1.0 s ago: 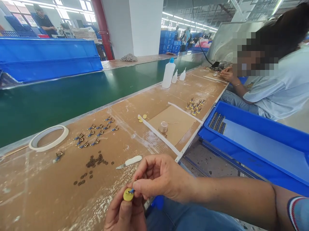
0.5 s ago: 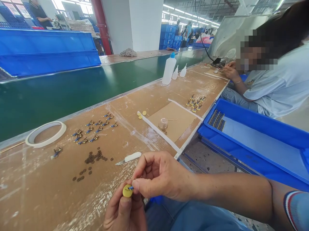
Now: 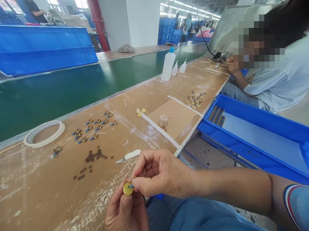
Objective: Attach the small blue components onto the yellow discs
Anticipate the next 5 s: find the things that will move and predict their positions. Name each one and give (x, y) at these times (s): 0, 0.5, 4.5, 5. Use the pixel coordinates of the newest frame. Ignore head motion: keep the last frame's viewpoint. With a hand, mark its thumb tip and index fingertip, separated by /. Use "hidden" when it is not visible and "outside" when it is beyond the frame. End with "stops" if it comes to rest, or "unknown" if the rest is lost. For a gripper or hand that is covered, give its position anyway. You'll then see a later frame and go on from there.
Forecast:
yellow disc: (128, 189) (128, 190) (135, 186) (141, 186)
small blue component: (131, 186) (132, 186) (137, 197) (146, 197)
right hand: (129, 201)/(136, 179) (129, 207)/(136, 178) (139, 191)/(135, 189) (142, 190)/(141, 191)

